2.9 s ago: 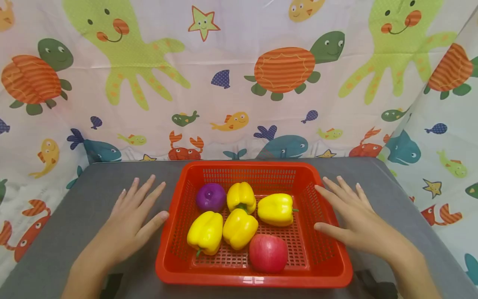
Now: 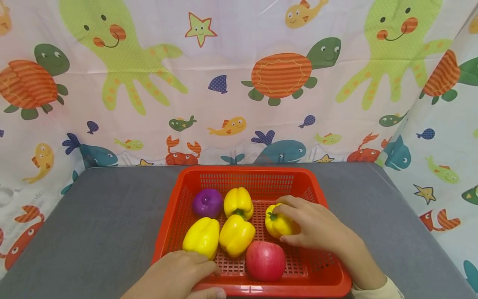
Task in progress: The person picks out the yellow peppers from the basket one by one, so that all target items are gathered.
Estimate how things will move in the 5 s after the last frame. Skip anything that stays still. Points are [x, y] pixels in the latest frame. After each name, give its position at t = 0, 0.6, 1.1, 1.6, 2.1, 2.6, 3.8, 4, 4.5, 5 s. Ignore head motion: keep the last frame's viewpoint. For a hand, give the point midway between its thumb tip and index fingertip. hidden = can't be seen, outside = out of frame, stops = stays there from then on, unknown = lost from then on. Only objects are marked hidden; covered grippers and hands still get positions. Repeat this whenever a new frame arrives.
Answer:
yellow bell pepper: [281, 221] [282, 218] [291, 212] [299, 206] [308, 199] [317, 194] [340, 182] stops
right hand: [277, 226] [280, 225] [290, 218] [300, 211] [310, 207] [320, 200] [344, 188] stops

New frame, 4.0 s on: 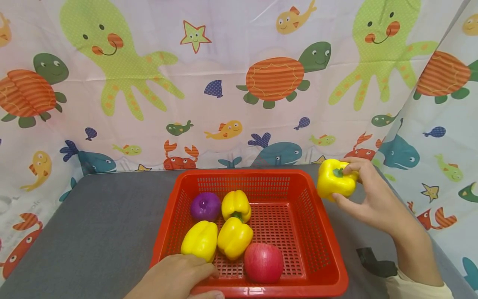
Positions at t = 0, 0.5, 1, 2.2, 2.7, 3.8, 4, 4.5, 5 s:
yellow bell pepper: [336, 180] [338, 179] [336, 180] [329, 188] stops
right hand: [340, 186] [341, 185] [339, 186] [328, 192] [325, 192] [264, 182] [251, 195] [238, 211] [244, 212]

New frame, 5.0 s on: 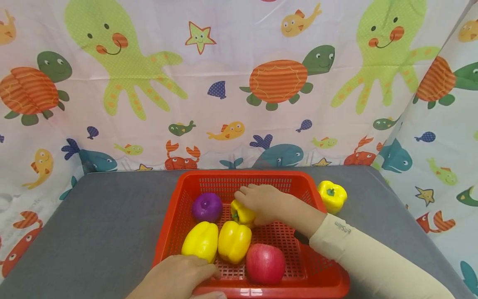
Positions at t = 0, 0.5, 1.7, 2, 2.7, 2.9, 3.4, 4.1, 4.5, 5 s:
yellow bell pepper: [243, 210] [245, 213] [250, 211] [252, 209] [260, 204] [265, 203] [276, 202] [289, 202] [298, 201] [314, 198]
right hand: [246, 212] [247, 220] [254, 212] [255, 211] [262, 204] [266, 205] [277, 203] [291, 203] [300, 203] [313, 200]

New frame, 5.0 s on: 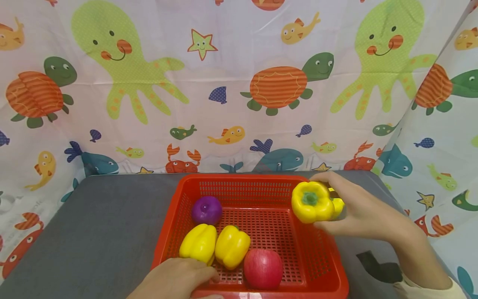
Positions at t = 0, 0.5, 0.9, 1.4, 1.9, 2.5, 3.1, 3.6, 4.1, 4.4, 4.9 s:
yellow bell pepper: [312, 202] [334, 194] [356, 190] [371, 191] [376, 196] [372, 202] [365, 208] [363, 210] [362, 210] stops
right hand: [312, 204] [334, 197] [355, 191] [370, 191] [376, 195] [371, 200] [364, 204] [362, 208] [361, 208] stops

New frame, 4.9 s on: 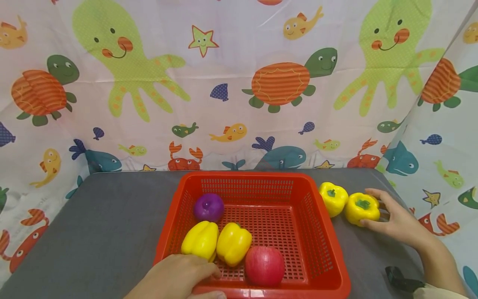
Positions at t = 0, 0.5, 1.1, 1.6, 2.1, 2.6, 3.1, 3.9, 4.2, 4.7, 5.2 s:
yellow bell pepper: [234, 244] [234, 244] [234, 244] [232, 246] [233, 251] [231, 255] [230, 257] [233, 248] [238, 246] [254, 243] [280, 230]
right hand: [361, 204] [343, 194] [265, 215] [231, 238] [234, 261] [232, 267] [232, 269] [236, 264] [242, 263] [259, 261] [285, 248]

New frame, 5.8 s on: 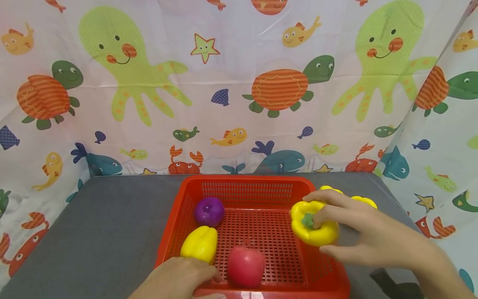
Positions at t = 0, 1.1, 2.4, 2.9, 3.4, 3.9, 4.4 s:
yellow bell pepper: [314, 223] [355, 218] [349, 230] [341, 233] [336, 236] stops
right hand: [319, 241] [357, 233] [345, 237] [336, 238] [330, 241] [326, 240] [326, 239]

